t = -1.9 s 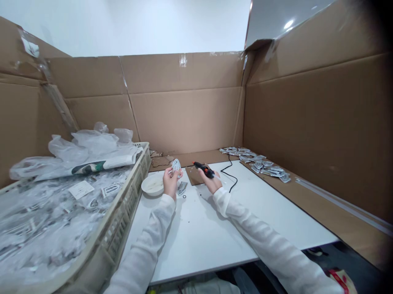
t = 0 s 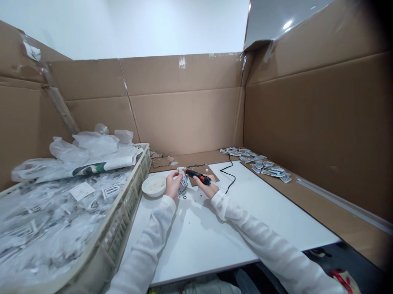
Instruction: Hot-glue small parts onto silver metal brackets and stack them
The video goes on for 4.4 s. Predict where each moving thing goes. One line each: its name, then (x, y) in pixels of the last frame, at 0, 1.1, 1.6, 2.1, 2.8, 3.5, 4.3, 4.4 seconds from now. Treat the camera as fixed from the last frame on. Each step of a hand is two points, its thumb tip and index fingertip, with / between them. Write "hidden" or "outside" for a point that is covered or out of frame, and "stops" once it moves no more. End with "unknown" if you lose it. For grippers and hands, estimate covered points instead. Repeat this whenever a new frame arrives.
black and orange hot glue gun: (198, 176) (203, 169) hidden hidden (196, 177) (199, 179) stops
silver metal bracket: (183, 177) (193, 176) hidden hidden hidden hidden hidden hidden
silver metal bracket: (182, 189) (182, 189) (184, 185) (185, 179) (180, 176) (183, 176) stops
left hand: (185, 173)/(184, 172) (184, 174)/(186, 176) (184, 188)/(182, 183) (187, 184)/(184, 174) (185, 178)/(184, 175) (187, 174)/(188, 173) stops
right hand: (194, 177)/(199, 185) (198, 174)/(200, 176) unknown

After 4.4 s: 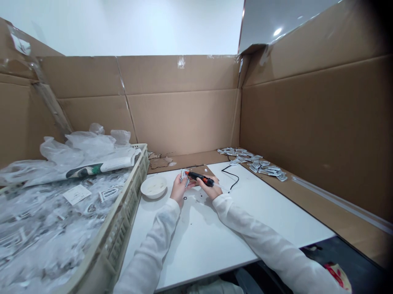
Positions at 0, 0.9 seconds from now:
black and orange hot glue gun: (201, 178) (206, 172)
right hand: (197, 179)/(199, 184) (203, 172)/(204, 178)

